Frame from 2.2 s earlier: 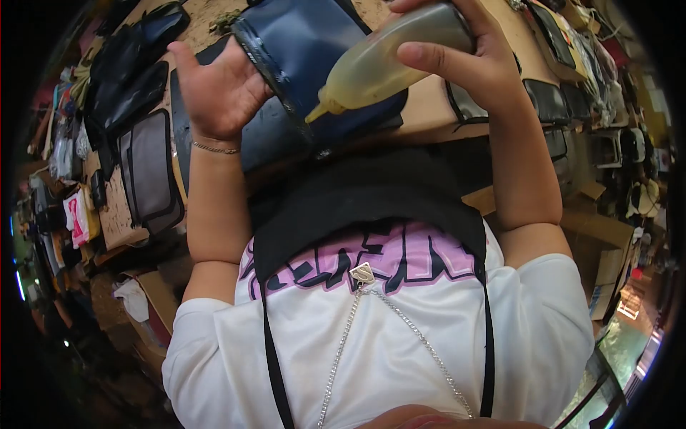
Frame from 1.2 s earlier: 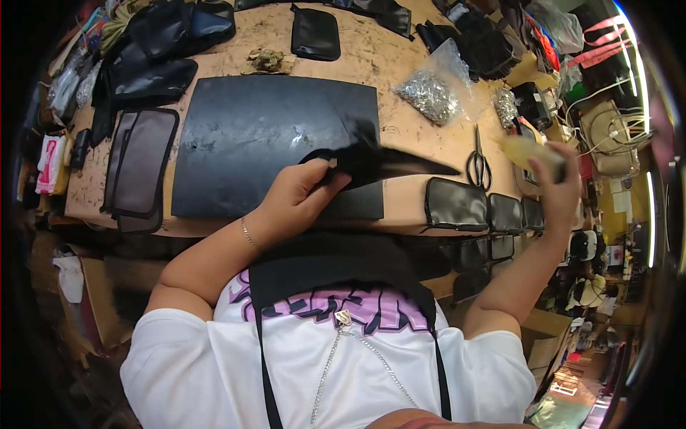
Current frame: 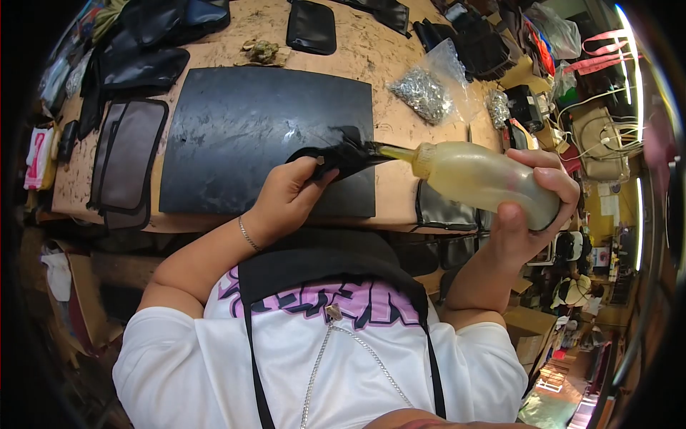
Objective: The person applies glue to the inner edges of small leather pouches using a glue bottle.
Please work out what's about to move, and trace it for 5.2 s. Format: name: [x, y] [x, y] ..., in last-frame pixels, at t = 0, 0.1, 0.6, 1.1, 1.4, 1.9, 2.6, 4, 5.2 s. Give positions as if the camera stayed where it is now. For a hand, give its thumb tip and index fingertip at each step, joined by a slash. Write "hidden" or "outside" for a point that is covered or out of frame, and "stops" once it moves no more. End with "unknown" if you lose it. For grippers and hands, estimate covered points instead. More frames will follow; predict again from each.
translucent yellow glue bottle: [480, 179] [490, 178] [485, 189] [480, 185] [489, 184] [486, 186] [461, 134] [555, 177] [425, 160]
black and navy leather pouch: [348, 157] [347, 155] [344, 161] [345, 161] [347, 161] [348, 159] [371, 173] [368, 160] [368, 183]
left hand: [329, 176]/[316, 181] [325, 176]/[312, 182] [321, 179]/[316, 181] [328, 178]/[313, 187] [329, 178]/[313, 187] [332, 175]/[322, 180] [343, 140]/[379, 155] [308, 107]/[372, 142] [301, 113]/[376, 147]
right hand: [501, 213]/[544, 168] [514, 211]/[551, 168] [505, 228]/[551, 178] [497, 216]/[540, 174] [505, 221]/[548, 181] [503, 215]/[540, 176] [457, 144]/[495, 129] [551, 162]/[568, 135] [445, 159]/[454, 129]

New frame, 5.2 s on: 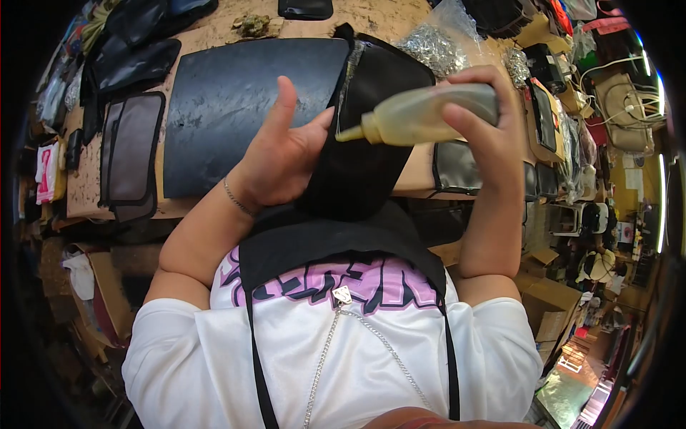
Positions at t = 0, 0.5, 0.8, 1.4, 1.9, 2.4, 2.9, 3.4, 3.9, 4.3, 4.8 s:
translucent yellow glue bottle: [429, 114] [522, 152] [458, 104] [437, 88] [423, 100] [417, 154] [485, 118] [420, 126] [405, 142] [402, 186] [484, 122]
black and navy leather pouch: [367, 145] [345, 115] [362, 127] [370, 137] [369, 145] [360, 130] [358, 132] [360, 148] [363, 163] [353, 141] [344, 133]
left hand: [280, 75]/[374, 105] [252, 86]/[345, 92] [272, 88]/[365, 104] [271, 91]/[370, 117] [269, 90]/[375, 117] [262, 89]/[360, 108] [265, 91]/[362, 110] unknown
right hand: [451, 110]/[461, 77] [534, 136]/[526, 113] [472, 112]/[483, 89] [452, 87]/[463, 68] [435, 94]/[445, 75] [426, 159]/[436, 122] [474, 133]/[509, 104] [429, 127]/[440, 102] [416, 142]/[424, 112] [414, 196]/[417, 156] [507, 136]/[516, 113]

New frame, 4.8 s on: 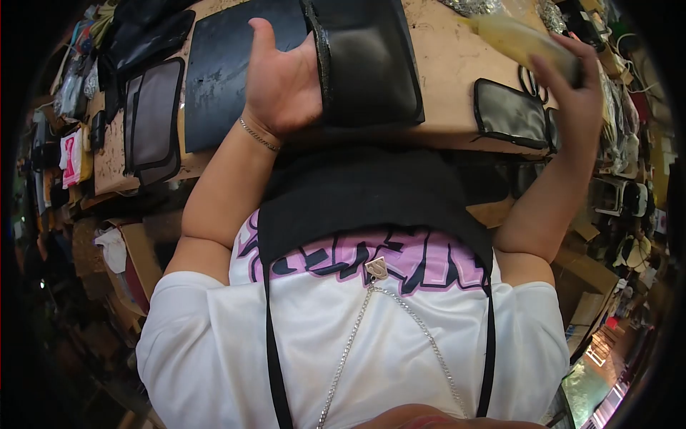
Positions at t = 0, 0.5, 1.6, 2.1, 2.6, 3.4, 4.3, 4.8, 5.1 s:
translucent yellow glue bottle: [522, 46] [471, 53] [423, 110] [507, 104] [430, 105] [514, 76] [467, 54] stops
black and navy leather pouch: [367, 58] [385, 72] [377, 62] [374, 61] [373, 58] [363, 51] [368, 54] [370, 56] hidden
left hand: [256, 15]/[367, 25] [281, 16]/[396, 34] [262, 11]/[394, 31] [253, 6]/[376, 9] [252, 3]/[380, 12] [247, 12]/[357, 19] unknown
right hand: [550, 60]/[555, 38] [506, 60]/[508, 30] [432, 116]/[446, 74] [539, 122]/[554, 63] [435, 114]/[452, 74] [537, 63]/[533, 64] [462, 34]/[475, 30] stops

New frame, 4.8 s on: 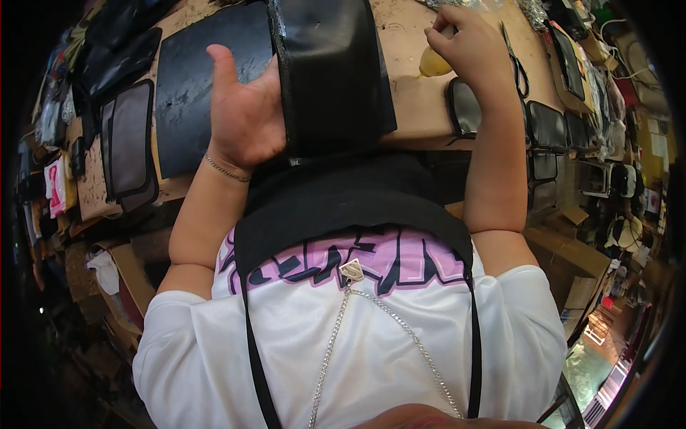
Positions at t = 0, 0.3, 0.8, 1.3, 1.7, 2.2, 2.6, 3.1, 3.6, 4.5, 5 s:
translucent yellow glue bottle: [437, 57] [436, 58] [436, 58] [434, 59] [471, 45] [475, 8] outside outside [466, 14] [442, 28] [428, 37]
black and navy leather pouch: [330, 73] hidden hidden hidden [322, 70] [359, 69] [363, 73] [370, 75] [308, 24] [325, 40] [316, 23]
right hand: [433, 33]/[446, 33] [433, 33]/[443, 32] [431, 33]/[443, 33] [433, 32]/[445, 35] [472, 36]/[483, 23] [502, 14]/outside outside outside [491, 22]/[495, 13] [356, 39]/[333, 55] [454, 70]/[432, 54]

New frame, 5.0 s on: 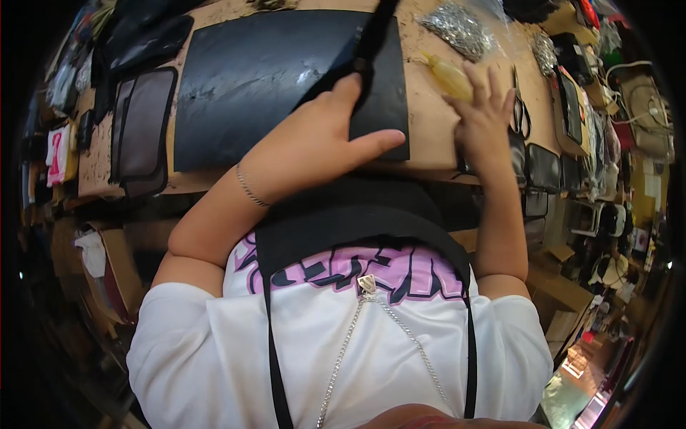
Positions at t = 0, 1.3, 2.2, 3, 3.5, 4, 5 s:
translucent yellow glue bottle: [451, 78] [524, 95] [479, 33] [459, 97] [513, 81] [440, 76] [476, 127]
black and navy leather pouch: [364, 54] [374, 96] [402, 107] [388, 96] [378, 104] [386, 117] [372, 104]
left hand: [393, 138]/[352, 81] [318, 50]/[382, 71] [320, 60]/[395, 87] [300, 50]/[392, 76] [292, 52]/[385, 77] [297, 56]/[391, 86] [273, 53]/[373, 74]
right hand: [470, 112]/[452, 95] [529, 86]/[548, 69] [503, 30]/[514, 21] [497, 101]/[487, 50] [526, 84]/[534, 72] [465, 68]/[464, 48] [519, 154]/[514, 91]

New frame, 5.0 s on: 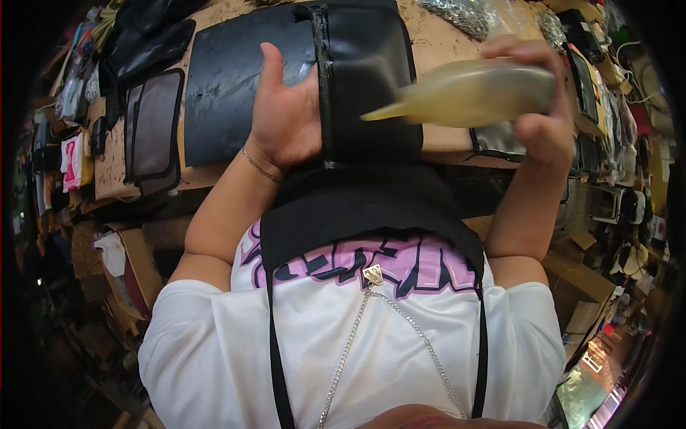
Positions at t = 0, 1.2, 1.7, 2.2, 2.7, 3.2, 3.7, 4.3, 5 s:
translucent yellow glue bottle: [474, 93] [458, 75] [435, 78] [419, 130] [492, 84] [479, 77] [477, 77] [543, 120] [451, 80]
black and navy leather pouch: [370, 84] [380, 95] [382, 99] [370, 83] [335, 71] hidden hidden [363, 74] [386, 76]
left hand: [266, 43]/[369, 55] [277, 43]/[378, 60] [275, 43]/[381, 61] [263, 43]/[369, 52] [230, 45]/[332, 37] unknown
right hand: [523, 118]/[510, 52] [479, 94]/[493, 44] [445, 82]/[456, 52] [436, 145]/[435, 103] [496, 80]/[499, 68] [489, 64]/[493, 57] [482, 61]/[490, 57] [551, 112]/[543, 66] [472, 74]/[469, 46]

